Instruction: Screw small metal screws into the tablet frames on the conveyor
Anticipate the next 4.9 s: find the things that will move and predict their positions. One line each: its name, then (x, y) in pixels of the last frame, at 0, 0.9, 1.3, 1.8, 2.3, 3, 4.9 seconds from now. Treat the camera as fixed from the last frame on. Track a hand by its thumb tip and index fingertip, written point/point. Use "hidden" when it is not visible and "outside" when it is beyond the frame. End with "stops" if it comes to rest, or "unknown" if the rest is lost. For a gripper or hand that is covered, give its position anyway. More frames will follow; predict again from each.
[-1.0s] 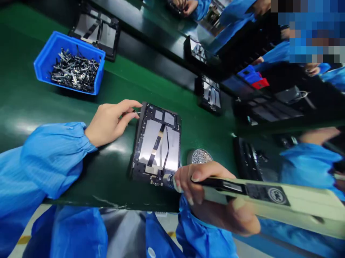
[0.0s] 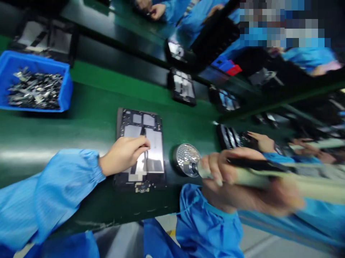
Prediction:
cream electric screwdriver: (275, 179) (247, 150) (242, 147) (246, 159) (246, 138) (151, 69) hidden
black tablet frame with silver battery: (141, 150) (141, 150) (141, 150) (141, 150) (141, 150) (141, 150) (100, 57)
small metal bracket: hidden (152, 147) (145, 135) (125, 109) (127, 110) (128, 111) hidden
left hand: (147, 147)/(150, 149) (147, 147)/(150, 147) (143, 137)/(142, 136) (124, 108)/(123, 109) (126, 109)/(123, 112) (124, 111)/(125, 113) (93, 28)/(74, 46)
right hand: (288, 181)/(235, 158) (228, 140)/(211, 141) (227, 141)/(208, 141) (249, 151)/(223, 146) (234, 129)/(207, 128) (135, 58)/(130, 72) unknown

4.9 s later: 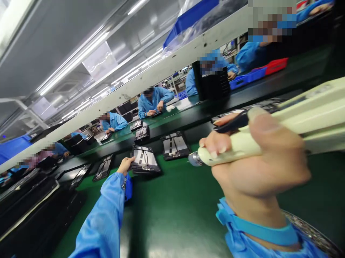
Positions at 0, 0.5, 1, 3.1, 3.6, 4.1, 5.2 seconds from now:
cream electric screwdriver: (280, 129) (278, 135) (246, 157) (298, 178) (300, 207) outside (269, 237)
black tablet frame with silver battery: (175, 146) (175, 146) (162, 148) (195, 244) stops
left hand: (138, 154)/(134, 163) (159, 151)/(155, 153) (164, 148)/(162, 150) unknown
right hand: (249, 116)/(231, 125) (241, 114)/(229, 130) (262, 128)/(225, 139) (253, 171)/(271, 189) (261, 194)/(257, 196) outside (272, 240)/(247, 226)

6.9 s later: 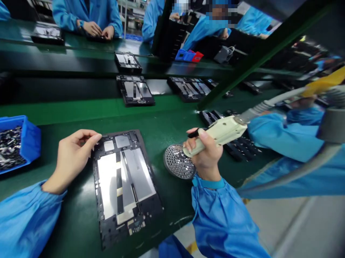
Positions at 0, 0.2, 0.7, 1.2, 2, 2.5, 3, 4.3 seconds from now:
cream electric screwdriver: (217, 135) (211, 132) (214, 133) (238, 137) (82, 103) (82, 106) (82, 106) (77, 111)
small metal bracket: (102, 135) (91, 134) (90, 134) (96, 135) (101, 140) (97, 142) stops
left hand: (98, 136)/(95, 139) (90, 133)/(88, 135) (89, 132)/(87, 136) (91, 135)/(89, 139) (100, 139)/(93, 145) (97, 141)/(93, 145) (98, 140)/(94, 145) (96, 143)/(96, 145)
right hand: (195, 129)/(186, 131) (196, 128)/(186, 132) (198, 127)/(188, 132) (215, 129)/(199, 131) (51, 107)/(67, 117) (57, 108)/(66, 116) (58, 107)/(68, 116) (54, 111)/(66, 119)

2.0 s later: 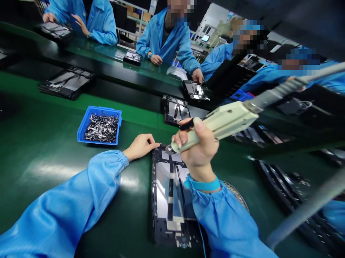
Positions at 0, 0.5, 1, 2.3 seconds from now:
cream electric screwdriver: (218, 124) (195, 122) (197, 122) (187, 123)
right hand: (195, 120)/(182, 125) (177, 117)/(169, 122) (179, 117)/(170, 122) (172, 118)/(164, 123)

